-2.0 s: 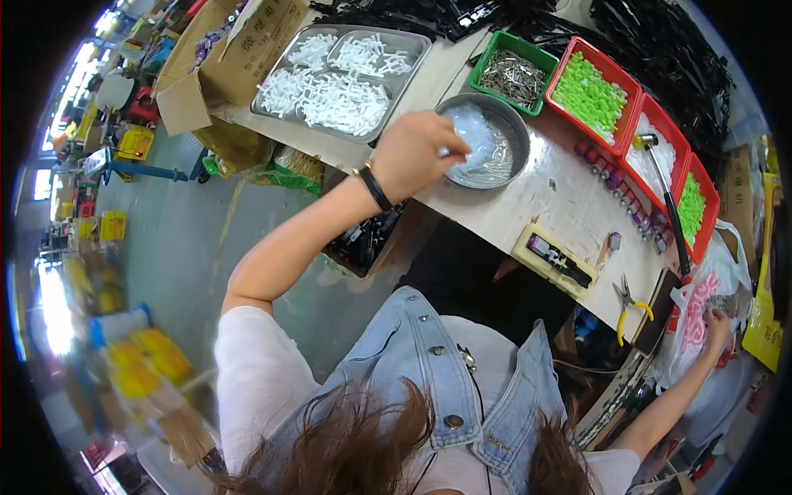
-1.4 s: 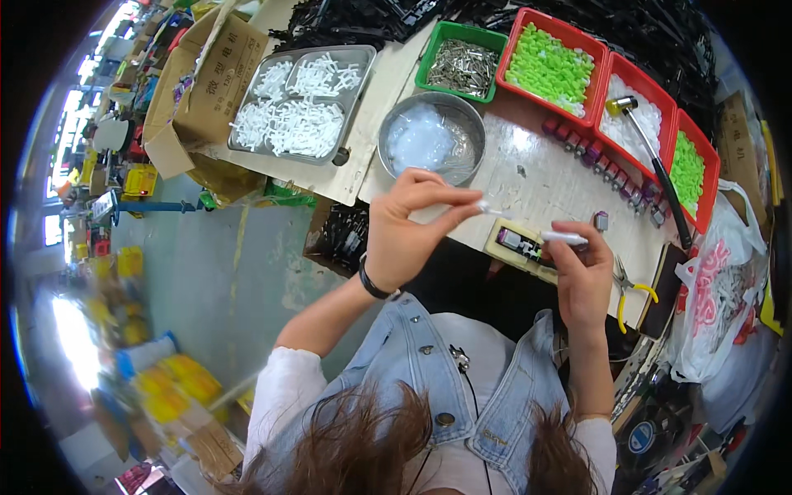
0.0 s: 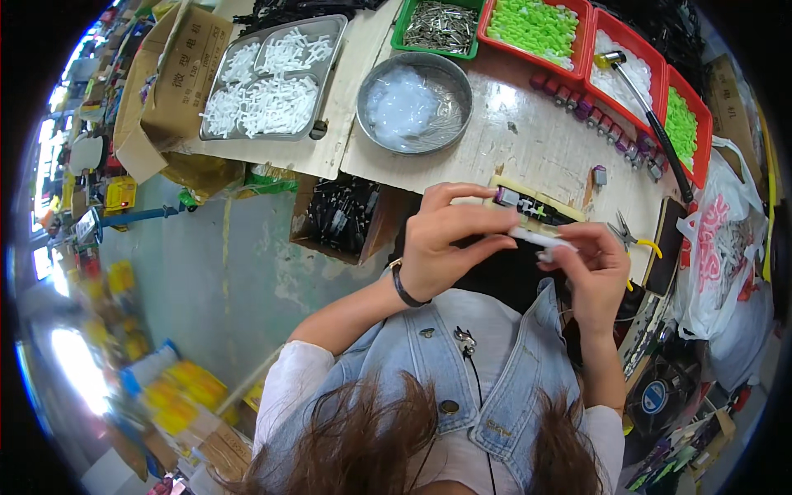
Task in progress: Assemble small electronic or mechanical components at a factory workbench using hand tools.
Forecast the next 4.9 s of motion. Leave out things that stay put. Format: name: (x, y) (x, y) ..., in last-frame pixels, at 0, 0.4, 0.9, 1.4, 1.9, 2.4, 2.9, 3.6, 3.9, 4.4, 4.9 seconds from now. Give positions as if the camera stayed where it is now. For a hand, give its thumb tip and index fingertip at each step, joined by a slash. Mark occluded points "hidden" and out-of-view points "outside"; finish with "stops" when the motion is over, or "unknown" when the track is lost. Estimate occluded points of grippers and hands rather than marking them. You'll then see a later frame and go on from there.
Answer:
small hammer with black handle: (647, 114) (647, 114) (647, 114) (647, 114) (647, 114) (647, 114) (647, 111) (587, 275) (588, 273) (594, 239) (649, 113)
small white plastic lever: (520, 233) (543, 212) hidden hidden hidden hidden hidden hidden hidden hidden hidden
white plastic sleeve: (553, 244) (565, 220) (571, 225) (571, 225) hidden hidden hidden hidden hidden hidden hidden
black plastic cover: hidden hidden hidden (589, 5) (591, 128) (544, 215) (540, 214) (546, 215) (538, 207) (541, 211) (527, 204)
left hand: (499, 241)/(505, 223) (537, 219)/(540, 196) (539, 238)/(552, 217) (550, 238)/(566, 204) (578, 159)/(588, 150) (529, 223)/(535, 201) (521, 223)/(527, 197) (517, 224)/(546, 188) (519, 221)/(545, 185) (528, 239)/(530, 192) (566, 247)/(586, 228)
right hand: (559, 242)/(561, 233) (574, 226)/(576, 226) (593, 196)/(612, 200) (597, 14)/(593, 6) (595, 186)/(600, 154) (563, 235)/(568, 209) (661, 156)/(675, 133) (595, 300)/(603, 301) (590, 295)/(599, 299) (598, 249)/(607, 251) (610, 250)/(644, 222)

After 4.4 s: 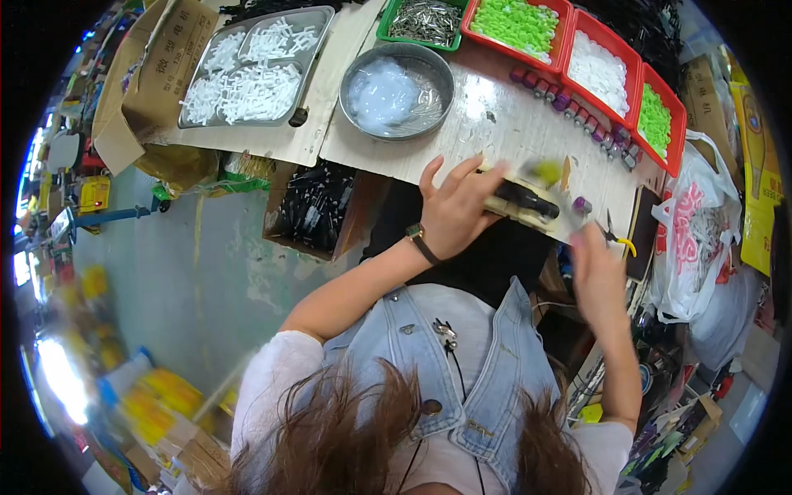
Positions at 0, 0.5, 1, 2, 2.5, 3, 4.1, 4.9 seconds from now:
small hammer with black handle: (573, 223) (626, 104) stops
yellow-handled pliers: (614, 240) (614, 240) (609, 176) (603, 179) (576, 192) (534, 177) (366, 212) (597, 203)
black housing with motor and gears: (520, 203) (520, 203) (489, 180) (467, 178) (478, 161) (467, 171) (326, 252) hidden
black plastic cover: (520, 196) (506, 188) (492, 181) (467, 176) (484, 164) (462, 172) (331, 253) hidden
left hand: (507, 225)/(509, 176) (545, 232)/(565, 212) (566, 220)/(566, 205) (440, 158)/(465, 169) (431, 97)/(467, 98) (479, 160)/(480, 147) (331, 235)/(351, 249) outside
right hand: (577, 233)/(585, 234) (588, 235)/(621, 207) (606, 181)/(617, 162) (629, 163)/(610, 166) (559, 177)/(544, 178) (527, 183)/(530, 175) (387, 203)/(381, 194) (596, 204)/(606, 193)

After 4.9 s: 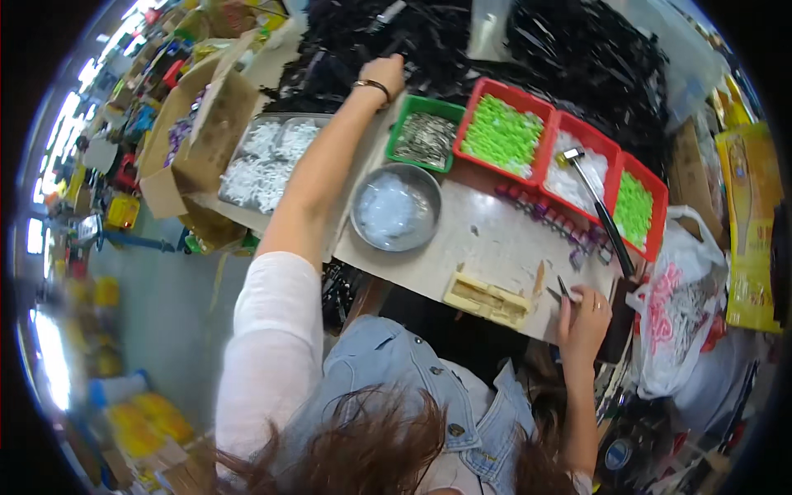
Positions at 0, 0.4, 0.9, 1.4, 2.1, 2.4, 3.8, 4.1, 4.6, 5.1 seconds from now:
black plastic housing shell: (398, 58) (513, 225) (498, 301) (486, 299) stops
small purple-capped motor: (577, 259) (577, 258) (565, 247) (520, 266) (462, 289) stops
small metal shafts: hidden hidden hidden hidden hidden (440, 125) (496, 302) (493, 306) (477, 314) (475, 300)
green plastic gear: hidden hidden hidden hidden hidden hidden (507, 294) (502, 296) (482, 312) (480, 298)
left hand: (397, 78)/(392, 68) (447, 219)/(485, 212) (477, 315)/(496, 301) (426, 155)/(427, 147) (434, 136)/(437, 137) (433, 127)/(436, 123) (489, 310)/(487, 311) (486, 314)/(482, 314) (477, 321)/(473, 318) (467, 318)/(470, 311)
right hand: (568, 299)/(578, 288) (578, 267)/(583, 256) (568, 249)/(574, 242) (523, 276)/(529, 260) (499, 231)/(499, 205) (524, 132)/(523, 124) (509, 299)/(514, 289) (506, 301)/(509, 292) (490, 318)/(493, 308) (495, 300)/(497, 294)

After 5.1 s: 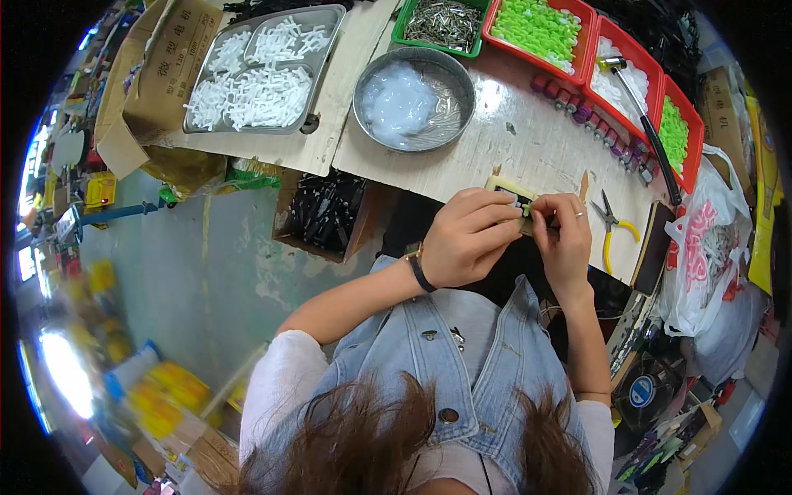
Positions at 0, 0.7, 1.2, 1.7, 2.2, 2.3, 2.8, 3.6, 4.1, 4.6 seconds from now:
small metal shafts: (521, 213) hidden hidden (557, 230) (555, 235) (551, 237) (524, 234) hidden hidden hidden
white plastic gear: hidden hidden (630, 92) (563, 223) (559, 228) (556, 234) (530, 242) (531, 208) stops
left hand: (511, 235)/(516, 226) (510, 230)/(515, 223) (544, 224)/(539, 219) (554, 233)/(555, 234) (549, 241)/(552, 231) (539, 243)/(550, 230) (499, 239)/(514, 227) (510, 233)/(516, 225) (489, 234)/(510, 222) (569, 246)/(571, 238)
right hand: (536, 214)/(541, 206) (622, 102)/(621, 96) (623, 97)/(626, 86) (568, 223)/(568, 215) (566, 237)/(574, 226) (560, 243)/(565, 230) (542, 247)/(541, 236) (537, 218)/(536, 205) (687, 177)/(686, 173) (628, 181)/(629, 180)

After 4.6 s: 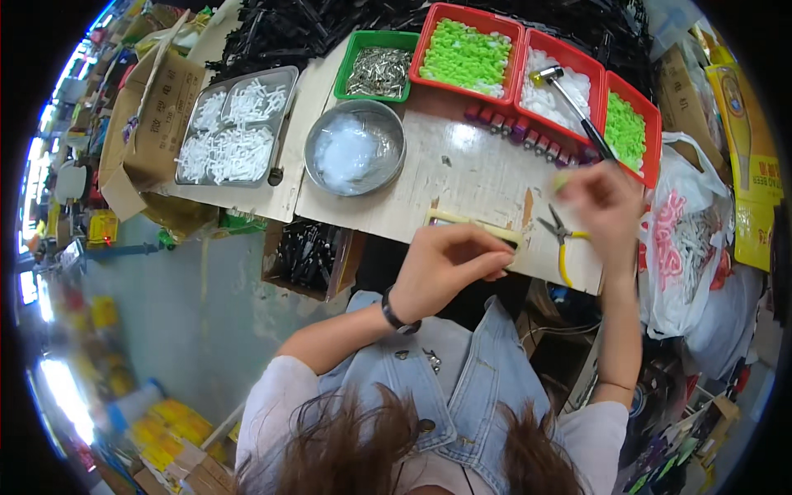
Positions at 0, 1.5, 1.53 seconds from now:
green plastic gear: (559, 182) (474, 276) (475, 274)
left hand: (502, 263)/(505, 254) (474, 285)/(478, 265) (474, 284)/(476, 259)
right hand: (569, 188)/(568, 187) (483, 279)/(487, 273) (487, 274)/(490, 268)

